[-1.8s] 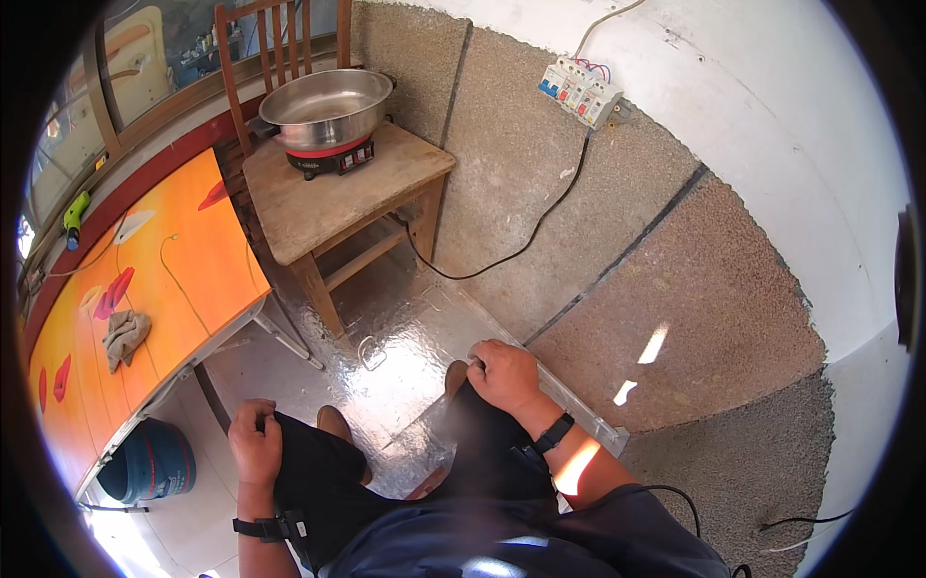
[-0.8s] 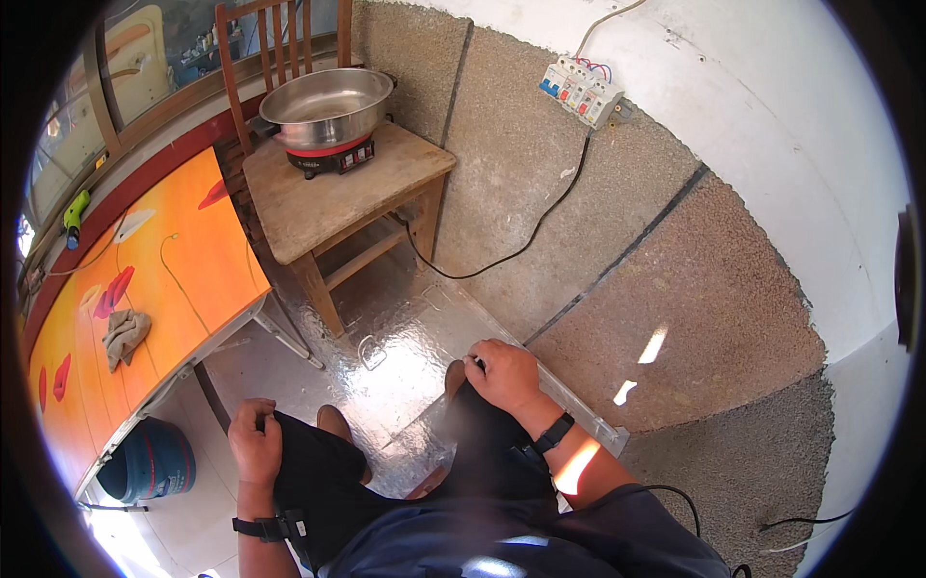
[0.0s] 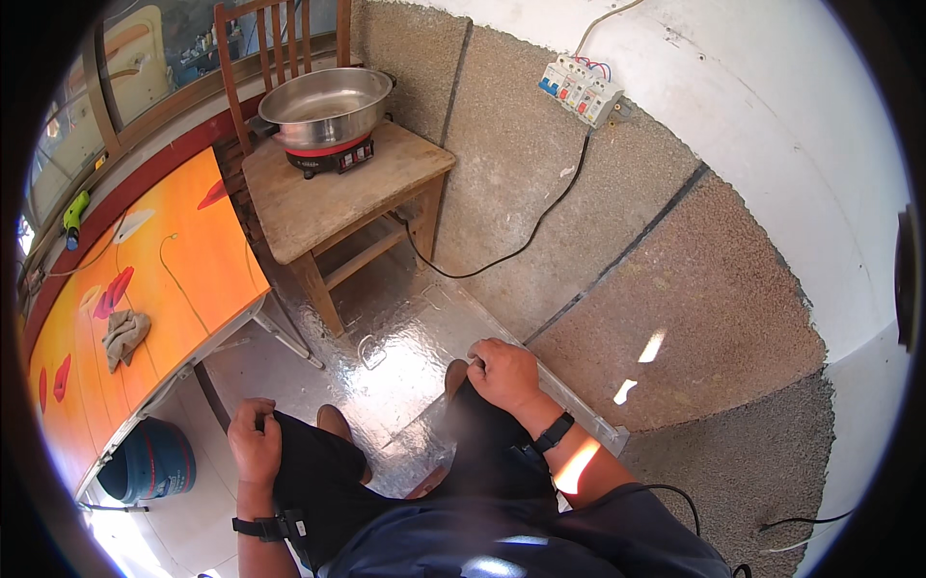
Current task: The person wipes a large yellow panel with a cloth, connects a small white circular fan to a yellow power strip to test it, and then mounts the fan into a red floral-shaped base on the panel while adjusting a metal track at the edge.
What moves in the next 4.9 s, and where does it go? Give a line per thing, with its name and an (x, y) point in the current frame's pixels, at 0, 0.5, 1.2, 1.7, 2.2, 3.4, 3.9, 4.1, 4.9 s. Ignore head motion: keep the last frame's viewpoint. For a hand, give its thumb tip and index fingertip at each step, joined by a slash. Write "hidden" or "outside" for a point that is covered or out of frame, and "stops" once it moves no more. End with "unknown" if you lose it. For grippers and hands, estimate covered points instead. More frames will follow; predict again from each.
beige cleaning cloth: (126, 337) (126, 337) (126, 337) (126, 337) (126, 337) (132, 330) (278, 279) (244, 292) (200, 456)
left hand: (265, 419)/(267, 414) (265, 418)/(267, 414) (268, 417)/(269, 411) (271, 417)/(272, 409) (276, 415)/(278, 408) (138, 341)/(123, 332) (287, 303)/(268, 291) (250, 312)/(227, 297) (205, 461)/(190, 464)
right hand: (475, 364)/(475, 358) (475, 364)/(475, 357) (474, 361)/(482, 359) (483, 359)/(481, 351) (493, 358)/(488, 349) (485, 356)/(486, 346) (479, 358)/(480, 348) (452, 343)/(453, 332) (280, 280)/(284, 289)

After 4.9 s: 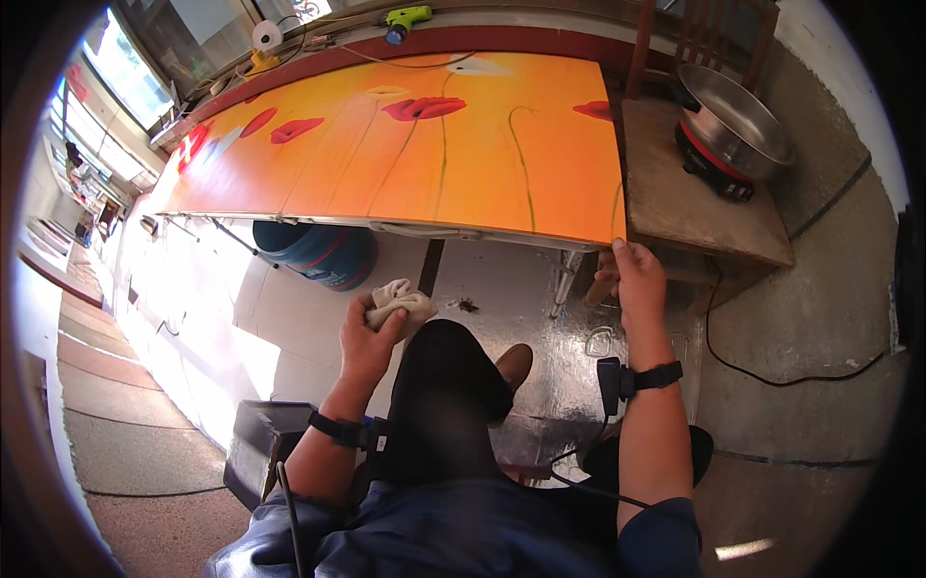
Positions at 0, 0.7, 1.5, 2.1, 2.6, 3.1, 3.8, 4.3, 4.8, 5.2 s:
beige cleaning cloth: (399, 303) (356, 328) (455, 336) (471, 333) (473, 338) (475, 342) (478, 342) (482, 340) stops
left hand: (400, 312)/(380, 299) (359, 335)/(341, 328) (450, 340)/(442, 329) (467, 340)/(453, 325) (468, 343)/(453, 329) (471, 344)/(458, 334) (473, 345)/(462, 334) (476, 344)/(466, 334) stops
right hand: (618, 239)/(610, 246) (628, 226)/(616, 242) (649, 227)/(638, 242) (649, 222)/(637, 239) (634, 223)/(620, 241) stops

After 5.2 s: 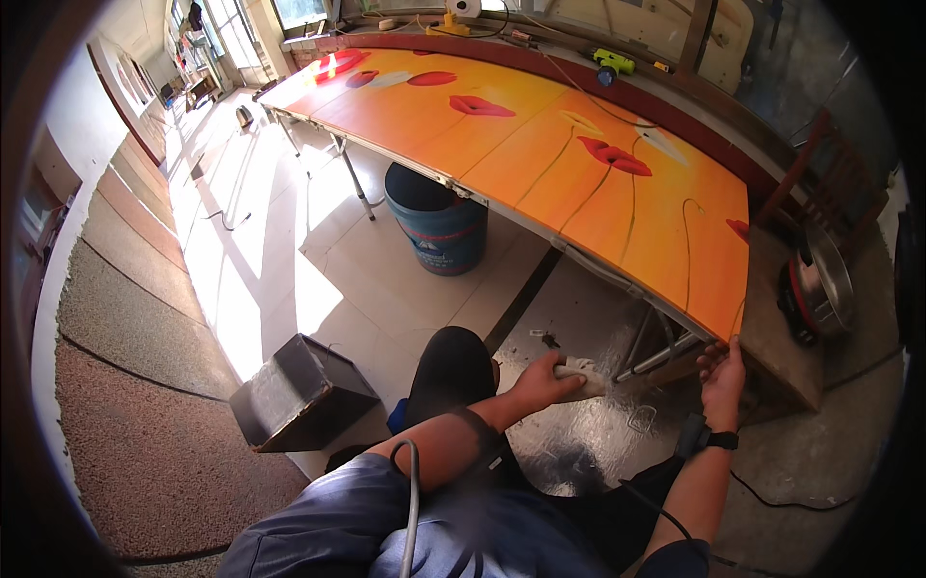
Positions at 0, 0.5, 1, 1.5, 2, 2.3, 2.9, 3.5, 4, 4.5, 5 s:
beige cleaning cloth: (582, 379) (584, 379) (583, 379) (583, 381) (583, 380) (584, 380) (585, 380) (583, 380) (512, 231) (635, 285) (693, 324)
left hand: (580, 380)/(568, 367) (582, 380)/(563, 361) (584, 381)/(564, 362) (582, 381)/(565, 360) (583, 380)/(565, 362) (582, 380)/(564, 361) (583, 379)/(569, 365) (584, 380)/(568, 365) (511, 230)/(492, 226) (625, 294)/(616, 270) (684, 337)/(692, 318)

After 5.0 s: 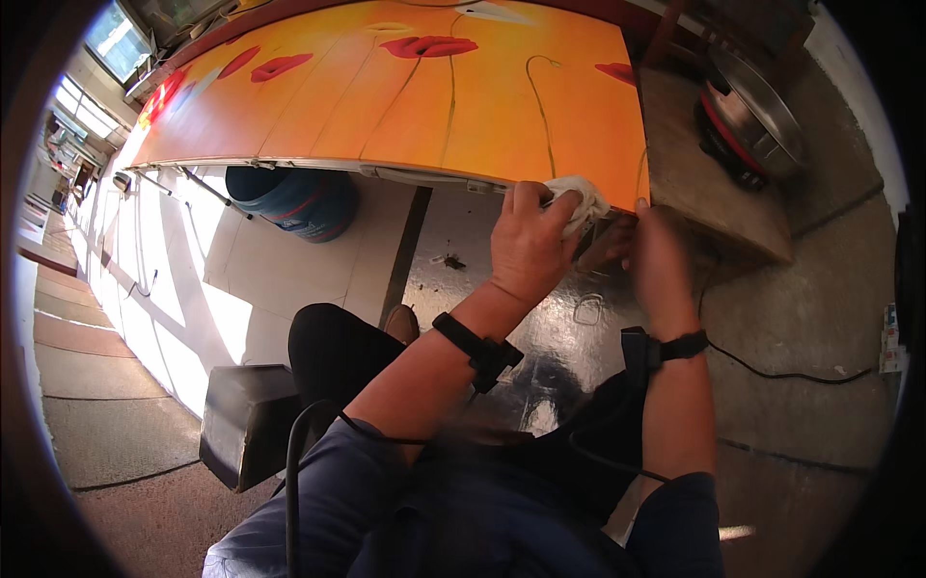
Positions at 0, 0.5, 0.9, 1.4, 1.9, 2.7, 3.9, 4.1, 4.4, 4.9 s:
beige cleaning cloth: (577, 202) (546, 195) (655, 263) (501, 143) (639, 185) (319, 187) (274, 227) (267, 217) (239, 194) (244, 189)
left hand: (572, 222)/(571, 196) (545, 216)/(554, 191) (640, 281)/(646, 275) (506, 162)/(496, 133) (617, 192)/(624, 169) (308, 183)/(308, 201) (255, 224)/(267, 234) (253, 209)/(258, 220) (236, 173)/(254, 171) (243, 165)/(266, 158)
right hand: (645, 198)/(624, 215) (681, 222)/(661, 239) (709, 234)/(683, 245) (713, 250)/(691, 260) (706, 170)/(685, 184) (407, 147)/(388, 103) (375, 114)/(374, 87) (303, 123)/(301, 91) (258, 155)/(248, 127) (248, 149)/(245, 122)

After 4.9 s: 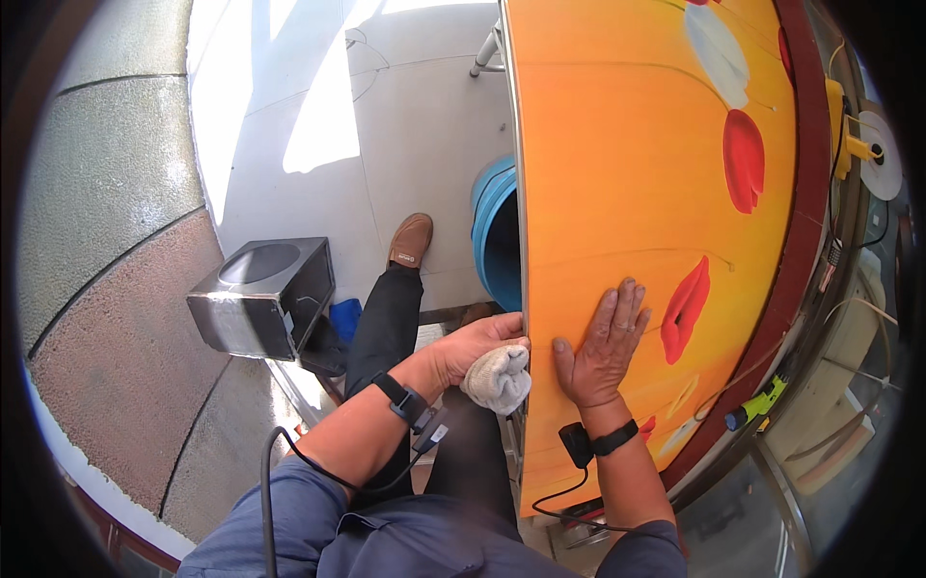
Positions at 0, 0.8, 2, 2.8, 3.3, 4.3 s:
beige cleaning cloth: (498, 377) (501, 374) (492, 358) outside (507, 27) outside
left hand: (534, 337)/(551, 328) (527, 327)/(547, 324) (478, 328)/(494, 330) outside (528, 38)/(496, 34) outside
right hand: (558, 335)/(613, 287) (558, 332)/(612, 287) (562, 318)/(613, 273) (580, 271)/(627, 223) (579, 276)/(629, 232) (625, 251)/(643, 194)

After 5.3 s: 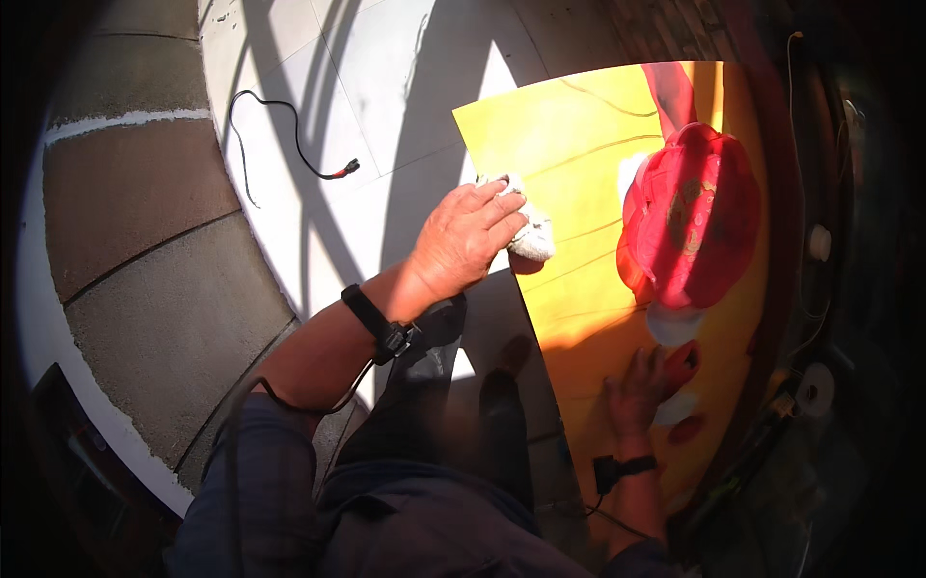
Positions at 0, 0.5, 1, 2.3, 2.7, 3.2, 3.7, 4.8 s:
beige cleaning cloth: (524, 224) (512, 194) (474, 135) (539, 100) (732, 198) (612, 361) (605, 326) (622, 434)
red flower-shaped plastic tray: (689, 217) (689, 217) (689, 217) (669, 338) (626, 425) (577, 451) (559, 476) (604, 519)
left hand: (493, 226)/(513, 211) (479, 207)/(499, 185) (458, 178)/(478, 142) (528, 123)/(541, 80) (714, 222)/(736, 210) (593, 366)/(609, 367) (586, 332)/(612, 328) (605, 441)/(627, 431)
right hand: (611, 379)/(643, 348) (607, 380)/(641, 351) (605, 379)/(640, 350) (658, 388)/(653, 381) (602, 472)/(595, 474) (539, 492)/(544, 487) (518, 506)/(520, 500) (564, 529)/(564, 526)

